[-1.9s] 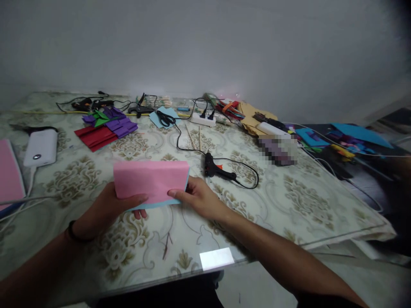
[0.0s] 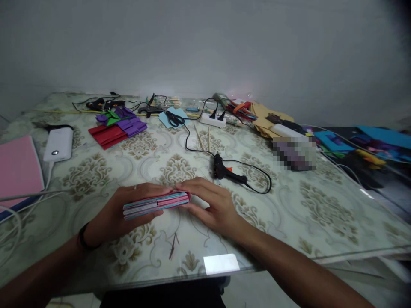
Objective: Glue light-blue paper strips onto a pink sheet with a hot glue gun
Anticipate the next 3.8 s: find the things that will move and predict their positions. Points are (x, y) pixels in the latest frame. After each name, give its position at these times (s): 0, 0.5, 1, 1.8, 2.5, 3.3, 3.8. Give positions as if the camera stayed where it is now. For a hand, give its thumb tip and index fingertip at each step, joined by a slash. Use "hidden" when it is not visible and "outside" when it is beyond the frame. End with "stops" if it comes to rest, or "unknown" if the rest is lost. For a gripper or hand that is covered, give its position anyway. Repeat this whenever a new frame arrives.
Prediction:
pink and light-blue paper booklet: (157, 204) (158, 211) (158, 203) (162, 187) (161, 174) (160, 172) (165, 176)
left hand: (160, 213)/(171, 193) (161, 217)/(177, 204) (161, 208)/(170, 196) (161, 203)/(161, 189) (155, 186)/(157, 187) (153, 183)/(158, 177) (155, 189)/(158, 178)
right hand: (182, 207)/(174, 189) (181, 217)/(176, 207) (179, 206)/(179, 200) (173, 198)/(178, 200) (176, 188)/(180, 195) (174, 196)/(177, 204) (175, 191)/(175, 187)

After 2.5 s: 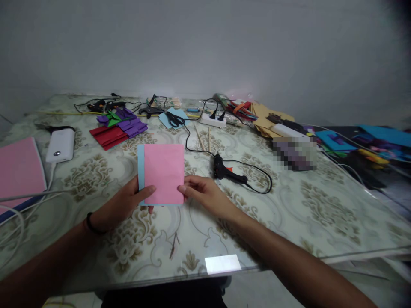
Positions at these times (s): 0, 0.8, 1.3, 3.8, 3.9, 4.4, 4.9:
pink and light-blue paper booklet: (161, 175) (160, 173) (165, 176) (165, 184) (165, 184) (167, 183) (169, 185)
left hand: (156, 186)/(157, 187) (153, 183)/(158, 177) (156, 189)/(158, 178) (155, 193)/(150, 195) (156, 193)/(155, 193) (160, 192)/(164, 188) (161, 193)/(166, 188)
right hand: (176, 188)/(180, 195) (174, 195)/(177, 204) (175, 191)/(175, 187) (173, 196)/(175, 192) (174, 196)/(177, 193) (178, 194)/(187, 197) (181, 191)/(191, 196)

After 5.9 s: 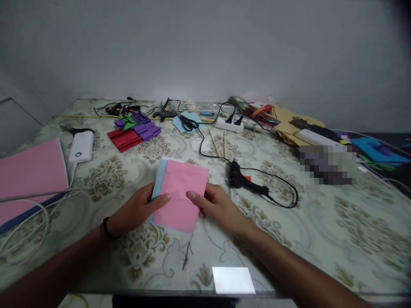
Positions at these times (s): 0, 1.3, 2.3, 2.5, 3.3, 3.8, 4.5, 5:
pink and light-blue paper booklet: (179, 194) (183, 200) (185, 197) (186, 199) (180, 193) (178, 201) (178, 214) (179, 234)
left hand: (171, 195)/(175, 192) (174, 205)/(175, 195) (172, 206)/(174, 196) unknown
right hand: (186, 192)/(192, 202) (195, 208)/(195, 198) (189, 205)/(189, 202) (189, 206)/(188, 197) (186, 202)/(184, 205) (186, 203)/(181, 204) (186, 207)/(181, 204) (182, 210)/(177, 210)

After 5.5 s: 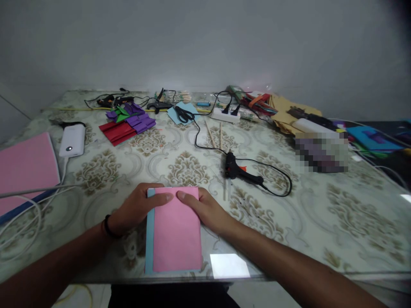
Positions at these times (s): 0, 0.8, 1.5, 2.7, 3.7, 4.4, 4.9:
pink and light-blue paper booklet: (173, 229) (177, 215) (182, 194) (173, 177) (166, 172) (182, 187) (182, 192)
black-handled scissors: (183, 114) (183, 114) (183, 114) (183, 114) (183, 114) (173, 109) (163, 117)
right hand: (177, 192)/(176, 209) (186, 181)/(190, 201) (196, 169)/(192, 183) (183, 184)/(182, 180) (186, 119)/(187, 122) (174, 116)/(178, 111) (175, 117)/(178, 113)

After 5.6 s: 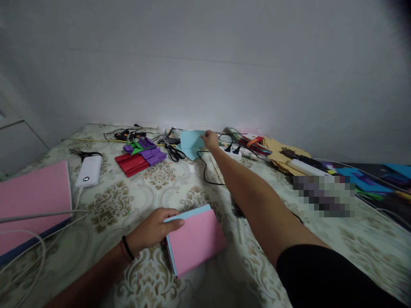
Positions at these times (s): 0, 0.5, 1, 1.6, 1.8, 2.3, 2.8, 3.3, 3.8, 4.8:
pink and light-blue paper booklet: (195, 239) (178, 224) (189, 214) stops
light-blue paper sheet: (192, 142) (185, 170) (205, 226) (209, 214) (208, 215) (204, 217) (203, 217) (203, 220) (204, 222) (202, 226)
left hand: (186, 221)/(179, 230) (168, 208)/(162, 183) (177, 228)/(185, 215) (177, 221)/(183, 211) (184, 228)/(187, 217) (178, 221)/(157, 245) (184, 227)/(177, 237) (179, 223)/(176, 222) (183, 228)/(187, 213) (185, 229)/(189, 216)
right hand: (200, 136)/(204, 133) (196, 159)/(199, 159) (208, 212)/(201, 190) (231, 265)/(203, 212) (220, 229)/(205, 219) (213, 219)/(208, 237) (212, 222)/(208, 238) (209, 221)/(208, 237) (209, 220)/(207, 235) (206, 219)/(202, 212)

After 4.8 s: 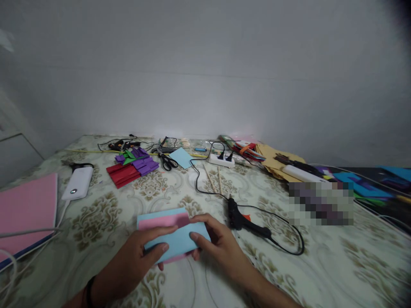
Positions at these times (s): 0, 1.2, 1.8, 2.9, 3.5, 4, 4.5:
light-blue paper sheet: (177, 241) (177, 245) (175, 264) (175, 254) (179, 265) (178, 293) (178, 293)
left hand: (169, 244)/(175, 229) (179, 248)/(184, 243) (182, 255)/(186, 259) (176, 248)/(177, 266) (180, 259)/(182, 279) (176, 250)/(162, 271) (175, 251)/(160, 271)
right hand: (189, 233)/(188, 225) (188, 232)/(184, 242) (181, 243)/(181, 257) (183, 247)/(184, 250) (187, 245)/(197, 256) (183, 251)/(196, 266) (182, 247)/(193, 256)

